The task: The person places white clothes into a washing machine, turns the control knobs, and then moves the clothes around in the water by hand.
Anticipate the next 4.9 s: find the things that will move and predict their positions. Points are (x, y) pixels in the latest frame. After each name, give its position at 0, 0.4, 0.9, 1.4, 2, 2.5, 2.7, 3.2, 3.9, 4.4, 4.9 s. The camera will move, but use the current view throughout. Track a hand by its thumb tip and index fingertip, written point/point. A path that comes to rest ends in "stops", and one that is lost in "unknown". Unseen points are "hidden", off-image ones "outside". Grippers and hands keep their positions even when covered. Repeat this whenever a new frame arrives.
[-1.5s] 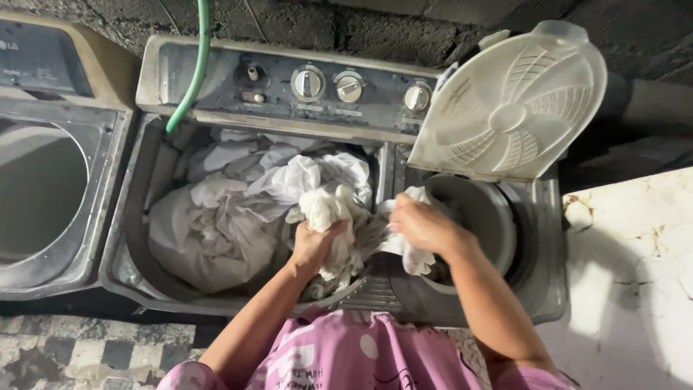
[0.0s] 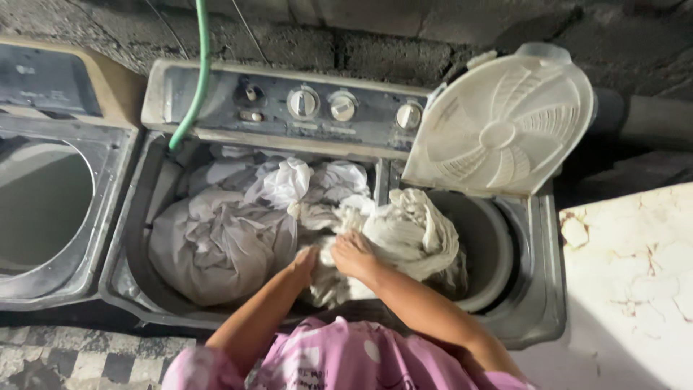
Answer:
wet off-white cloth bundle: (384, 244) (372, 252) (402, 244) (412, 234) (414, 216) (407, 194) (401, 191) (383, 183) (373, 198) (382, 178) (388, 178)
left hand: (326, 248)/(333, 255) (369, 238)/(375, 247) (437, 217)/(441, 225) (357, 235)/(376, 235) (363, 213)/(378, 212) (450, 179)/(450, 186) (444, 202)/(449, 193) (331, 200)/(341, 203) (328, 186)/(343, 187) (397, 166)/(403, 172) (316, 185)/(346, 189)
right hand: (340, 258)/(343, 255) (413, 265)/(401, 256) (468, 238)/(464, 228) (358, 212)/(361, 197) (375, 178)/(378, 179) (427, 155)/(419, 146) (368, 183)/(364, 165) (311, 185)/(324, 168) (343, 179)/(361, 181) (421, 157)/(422, 154) (326, 190)/(337, 147)

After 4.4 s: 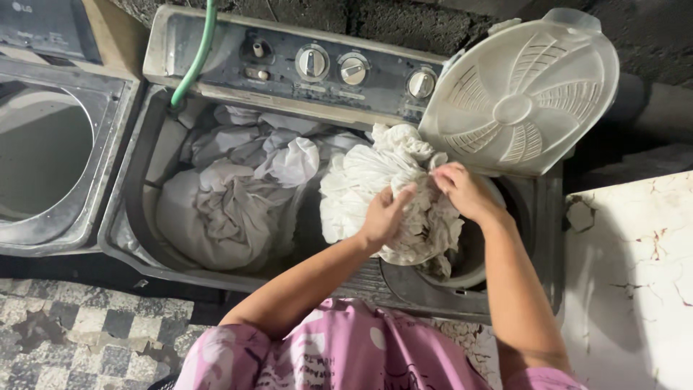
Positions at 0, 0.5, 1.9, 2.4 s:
wet off-white cloth bundle: (390, 197) (393, 190) (423, 213) (399, 209)
left hand: (407, 188)/(412, 192) (315, 194)/(347, 197) (353, 184)/(361, 200) (342, 177)/(354, 180)
right hand: (433, 177)/(434, 172) (326, 203)/(339, 156) (432, 201)/(437, 195) (421, 203)/(424, 194)

